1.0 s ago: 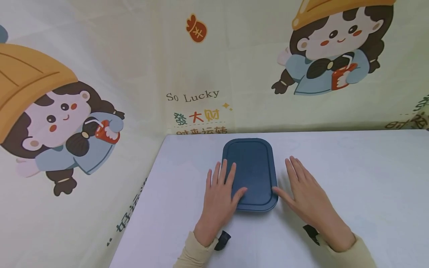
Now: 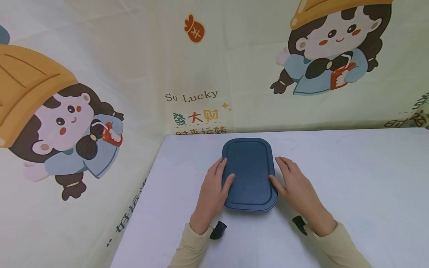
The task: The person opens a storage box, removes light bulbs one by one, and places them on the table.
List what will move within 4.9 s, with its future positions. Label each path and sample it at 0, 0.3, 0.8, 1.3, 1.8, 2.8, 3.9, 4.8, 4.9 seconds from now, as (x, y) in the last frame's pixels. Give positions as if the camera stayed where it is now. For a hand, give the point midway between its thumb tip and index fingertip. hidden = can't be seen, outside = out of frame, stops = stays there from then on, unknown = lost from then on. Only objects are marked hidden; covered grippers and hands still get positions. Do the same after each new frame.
left hand: (230, 168) (225, 167) (222, 165) (222, 167) (222, 168) (222, 168) (222, 168) (220, 165) (220, 165)

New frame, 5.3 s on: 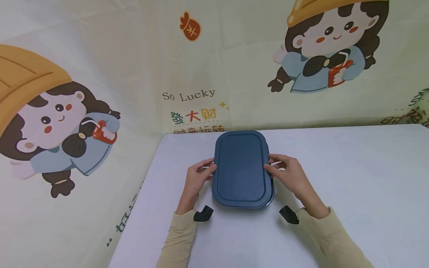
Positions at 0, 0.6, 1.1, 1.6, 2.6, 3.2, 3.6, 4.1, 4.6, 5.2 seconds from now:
dark blue box lid: (241, 168) (234, 170) (225, 169) (215, 170) (198, 173) (188, 174) (183, 176) (179, 177) stops
left hand: (215, 164) (208, 166) (200, 166) (191, 167) (175, 170) (166, 172) (162, 173) (158, 174) (158, 175) (159, 177)
right hand: (268, 162) (260, 164) (251, 164) (240, 164) (221, 168) (209, 170) (203, 172) (198, 174) (198, 177) (197, 182)

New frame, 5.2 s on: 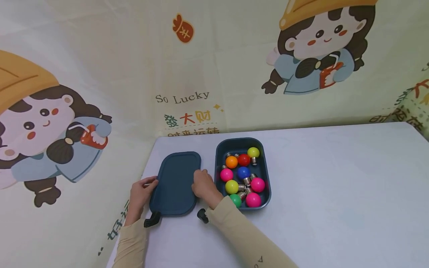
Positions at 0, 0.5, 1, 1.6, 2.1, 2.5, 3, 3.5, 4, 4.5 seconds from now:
left hand: (154, 181) (154, 179) (158, 171) (165, 172) (176, 172) (190, 172) (208, 173) (216, 172) stops
right hand: (193, 184) (193, 178) (192, 172) (198, 178) (211, 177) (227, 174) (243, 172) (251, 170) (250, 166) (245, 161)

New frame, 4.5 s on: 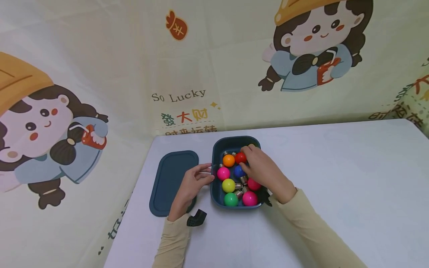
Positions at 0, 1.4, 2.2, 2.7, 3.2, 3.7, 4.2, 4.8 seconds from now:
red light bulb: (241, 158) (236, 158) (240, 155) (252, 150) (268, 147) (277, 152) stops
right hand: (242, 161) (235, 161) (236, 157) (250, 153) (267, 150) (275, 153) stops

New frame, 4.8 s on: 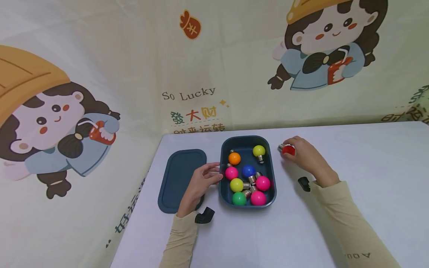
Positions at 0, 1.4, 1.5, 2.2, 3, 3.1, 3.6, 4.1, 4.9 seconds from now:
right hand: (286, 151) (262, 147) (261, 146) (252, 151) (254, 151) (254, 151) (249, 155) (247, 156) (250, 151)

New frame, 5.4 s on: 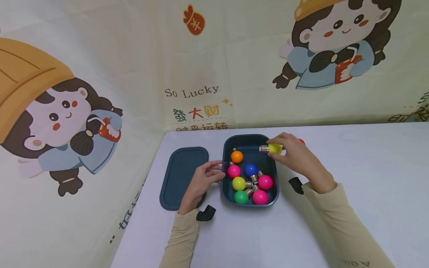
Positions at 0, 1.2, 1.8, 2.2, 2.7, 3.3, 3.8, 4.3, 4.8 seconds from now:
yellow light bulb: (274, 149) (299, 155) (301, 156) stops
right hand: (270, 151) (294, 157) (297, 158) (298, 158) (299, 159) (299, 156) (291, 154) (279, 152) (266, 155)

